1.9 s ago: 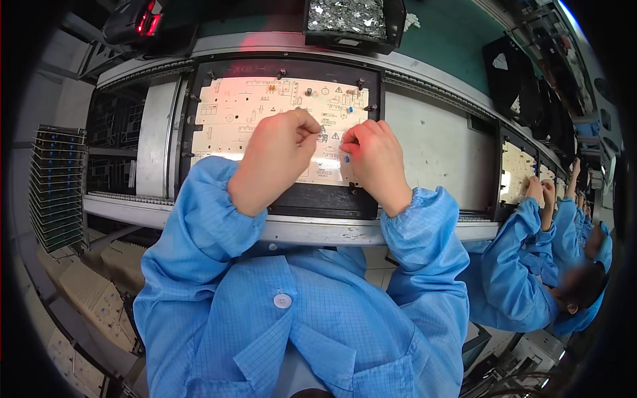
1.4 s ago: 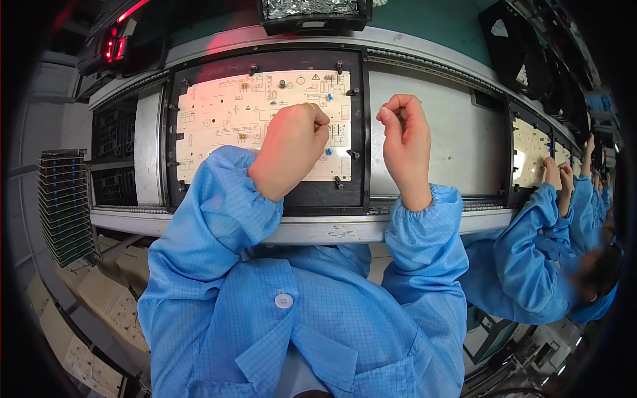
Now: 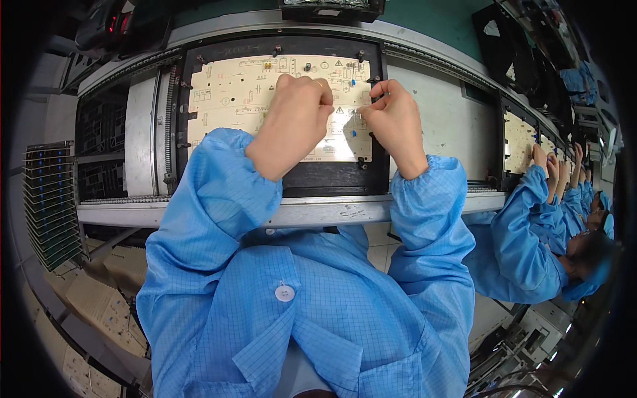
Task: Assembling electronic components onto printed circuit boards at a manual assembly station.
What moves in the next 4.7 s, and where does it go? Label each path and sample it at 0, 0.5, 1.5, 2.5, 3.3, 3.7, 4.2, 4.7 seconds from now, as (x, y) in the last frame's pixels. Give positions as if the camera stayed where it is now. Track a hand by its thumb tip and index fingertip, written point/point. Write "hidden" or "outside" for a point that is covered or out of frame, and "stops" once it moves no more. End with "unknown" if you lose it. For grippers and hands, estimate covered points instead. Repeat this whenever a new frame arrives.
cream printed circuit board: (280, 106) (280, 106) (280, 106) (280, 106) (280, 106) (280, 106) (280, 106) (292, 110)
left hand: (326, 109)/(326, 101) (277, 105)/(278, 101) (336, 107)/(327, 108) (330, 97)/(311, 93) (322, 99)/(320, 93) outside (216, 76)/(222, 51) (182, 185)/(187, 156)
right hand: (368, 108)/(376, 96) (366, 111)/(370, 99) (407, 95)/(404, 92) (393, 101)/(389, 89) (382, 108)/(388, 100) (386, 110)/(388, 104) (337, 113)/(331, 106) outside

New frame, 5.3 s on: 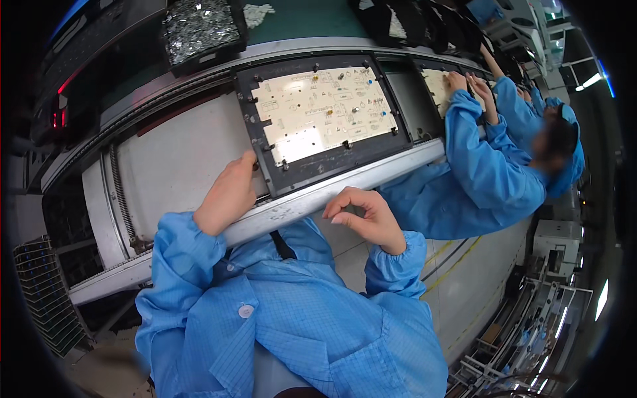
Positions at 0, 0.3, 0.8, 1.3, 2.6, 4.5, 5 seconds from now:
cream printed circuit board: (323, 111) (310, 124) stops
black board carrier tray: (323, 116) (308, 129) stops
black board carrier tray: hidden hidden (176, 397) outside (141, 187) (149, 187) (149, 187)
cream printed circuit board: hidden hidden hidden hidden hidden (64, 201) (132, 177)
left hand: (246, 181)/(256, 162) (184, 208)/(187, 174) outside outside (75, 224)/(84, 224) unknown
right hand: (335, 221)/(333, 216) (234, 256)/(228, 250) (156, 340)/(147, 334) (176, 377)/(159, 373) (247, 214)/(240, 182) (113, 227)/(101, 207) (196, 126)/(191, 83)

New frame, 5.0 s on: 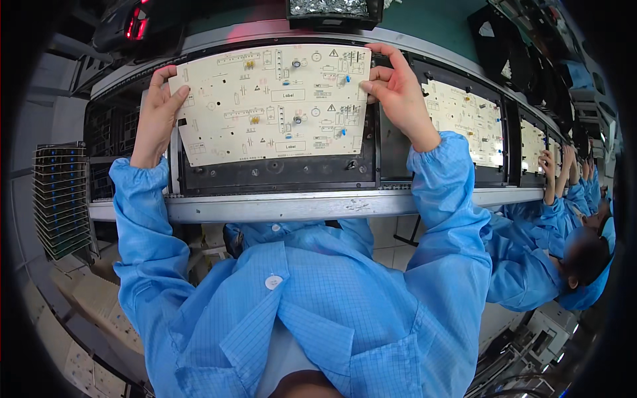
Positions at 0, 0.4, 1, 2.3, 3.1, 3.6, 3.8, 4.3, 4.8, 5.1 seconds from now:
cream printed circuit board: (273, 102) (279, 109) stops
left hand: (187, 84)/(182, 70) (194, 91)/(188, 75) (203, 107)/(201, 76) (192, 169)/(197, 165) (189, 159)/(192, 139) (200, 150)/(200, 145) (192, 108)/(189, 99) (208, 83)/(208, 76) (283, 64)/(283, 56) (272, 69)/(280, 64)
right hand: (363, 83)/(366, 46) (367, 92)/(367, 57) (381, 87)/(381, 58) (376, 144)/(371, 123) (359, 170)/(355, 153) (358, 150)/(361, 148) (360, 149)/(359, 142) (377, 97)/(375, 82) (354, 64)/(365, 66) (355, 46)/(364, 47)

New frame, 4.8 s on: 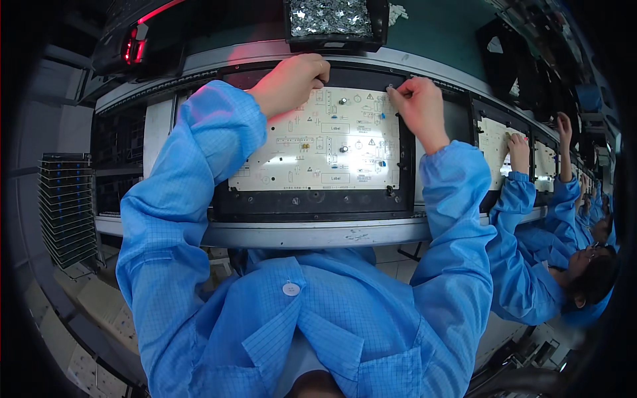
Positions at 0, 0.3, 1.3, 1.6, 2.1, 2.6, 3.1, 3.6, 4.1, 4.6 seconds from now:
black board carrier tray: (316, 141) (316, 141) (312, 139) (315, 141) (336, 145) stops
cream printed circuit board: (316, 137) (316, 137) (311, 136) (315, 137) (336, 141) stops
left hand: (320, 84)/(320, 77) (309, 90)/(318, 85) (221, 200)/(211, 176) (225, 197)/(218, 172) (315, 133)/(315, 119) (346, 126)/(344, 122) (361, 95)/(360, 89) (363, 96)/(357, 95) (367, 97)/(358, 97) (376, 94)/(364, 90)
right hand: (390, 90)/(400, 92) (396, 73)/(403, 74) (346, 53)/(341, 48) (360, 124)/(357, 122) (385, 129)/(382, 124) (373, 135)/(369, 131) (357, 154)/(352, 151) (355, 153)/(348, 149) (423, 105)/(418, 97) (427, 100)/(427, 94)

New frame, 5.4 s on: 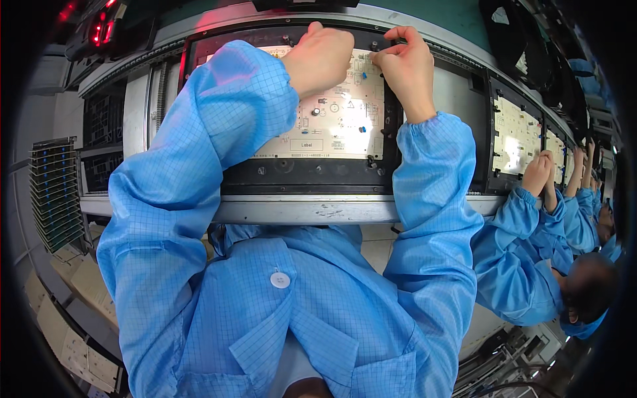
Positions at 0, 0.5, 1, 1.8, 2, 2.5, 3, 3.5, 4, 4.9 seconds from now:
left hand: (336, 59)/(339, 56) (337, 43)/(335, 48) (355, 53)/(356, 49) (366, 49)/(359, 49) (381, 51)/(376, 44) (342, 61)/(340, 56) (338, 84)/(335, 80) (331, 85)/(333, 80) (332, 92)/(335, 83) (389, 99)/(387, 100)
right hand: (378, 55)/(388, 39) (379, 55)/(391, 40) (359, 93)/(363, 87) (416, 66)/(414, 63) (402, 60)/(404, 52) (400, 60)/(408, 45) (402, 61)/(411, 46) (404, 60)/(413, 46) (387, 90)/(391, 80) (425, 98)/(426, 94)

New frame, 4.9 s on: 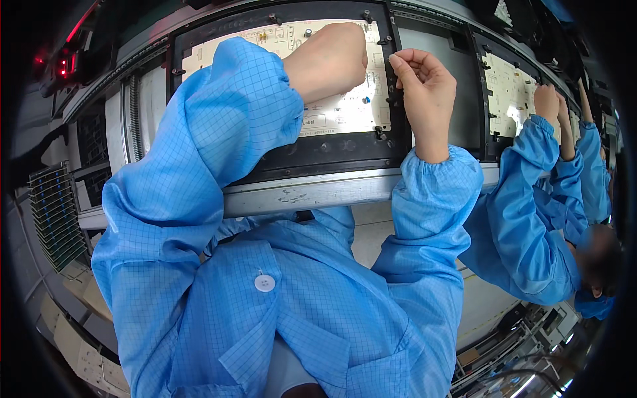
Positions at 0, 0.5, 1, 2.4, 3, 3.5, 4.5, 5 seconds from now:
left hand: (353, 68)/(351, 69) (355, 68)/(354, 69) (359, 75)/(361, 72) (297, 52)/(296, 47) (343, 69)/(349, 65) (359, 72)/(359, 73) (333, 41)/(331, 39) (161, 126)/(170, 115)
right hand: (394, 60)/(396, 56) (396, 56)/(398, 51) (392, 59)/(394, 53) (371, 68)/(370, 58) (418, 64)/(416, 53) (431, 67)/(428, 57) (397, 76)/(404, 66) (401, 76)/(402, 64)

